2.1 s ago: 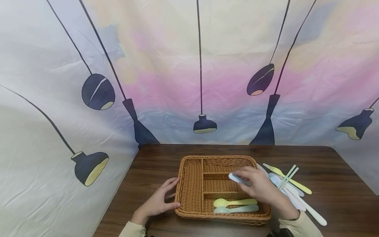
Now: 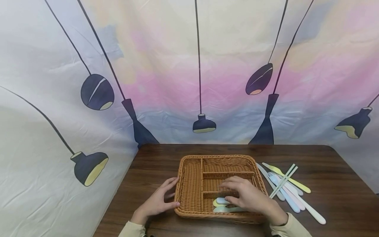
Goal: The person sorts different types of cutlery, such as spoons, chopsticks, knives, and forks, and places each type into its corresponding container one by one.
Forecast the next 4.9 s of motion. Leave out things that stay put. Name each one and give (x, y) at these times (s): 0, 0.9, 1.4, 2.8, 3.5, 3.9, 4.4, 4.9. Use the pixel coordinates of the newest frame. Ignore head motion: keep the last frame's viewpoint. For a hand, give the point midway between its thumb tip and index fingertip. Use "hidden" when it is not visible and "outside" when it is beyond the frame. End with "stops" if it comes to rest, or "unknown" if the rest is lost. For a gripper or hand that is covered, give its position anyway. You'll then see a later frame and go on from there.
right hand: (217, 193) (227, 182) (235, 177) (268, 171) (280, 175) (282, 175) stops

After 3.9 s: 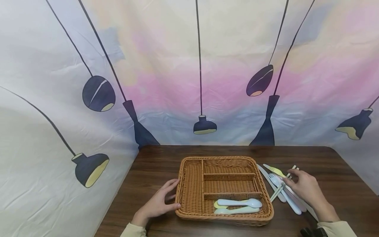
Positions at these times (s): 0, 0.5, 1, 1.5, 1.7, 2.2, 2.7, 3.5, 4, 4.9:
pale green chopstick: (284, 184) (285, 184) (285, 189) (292, 187) (292, 186) (293, 184) (288, 179) (264, 173) (250, 169) (224, 174)
pale green chopstick: (282, 183) (283, 182) (282, 185) (289, 189) stops
right hand: (283, 177) (282, 178) (284, 179) (288, 180) (289, 181) (288, 177) (280, 169) (254, 159) (238, 155) (212, 160)

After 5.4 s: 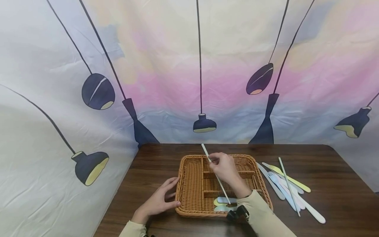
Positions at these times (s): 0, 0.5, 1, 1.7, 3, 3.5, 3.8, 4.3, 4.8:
pale green chopstick: (216, 174) (209, 177) (202, 179) (195, 184) (189, 189) stops
right hand: (204, 161) (197, 164) (191, 167) (185, 169) (200, 159) (214, 154) (226, 151) (242, 150) (255, 152)

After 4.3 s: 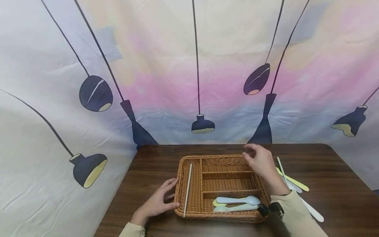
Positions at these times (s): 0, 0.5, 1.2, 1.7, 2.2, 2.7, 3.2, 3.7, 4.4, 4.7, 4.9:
right hand: (240, 150) (253, 152) (266, 156) (272, 161) (278, 166) (281, 170) (282, 172) (282, 174) (281, 172) (280, 169) (278, 167)

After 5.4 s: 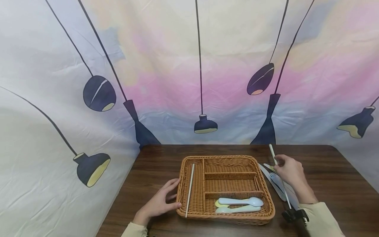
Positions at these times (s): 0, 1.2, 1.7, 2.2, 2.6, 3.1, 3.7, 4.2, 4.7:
pale green chopstick: (281, 178) (249, 171) (236, 169) (226, 172) (221, 174) (210, 176) (204, 183) (187, 190) (187, 190)
right hand: (272, 162) (240, 155) (227, 155) (217, 158) (211, 160) (201, 164) (194, 169) (188, 168) (188, 167)

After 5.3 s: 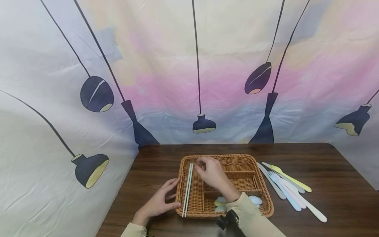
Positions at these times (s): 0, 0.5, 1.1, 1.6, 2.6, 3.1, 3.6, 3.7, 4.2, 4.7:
right hand: (191, 165) (197, 162) (208, 157) (220, 154) (245, 155) (260, 161) (267, 164) (268, 165) (274, 169) (279, 172)

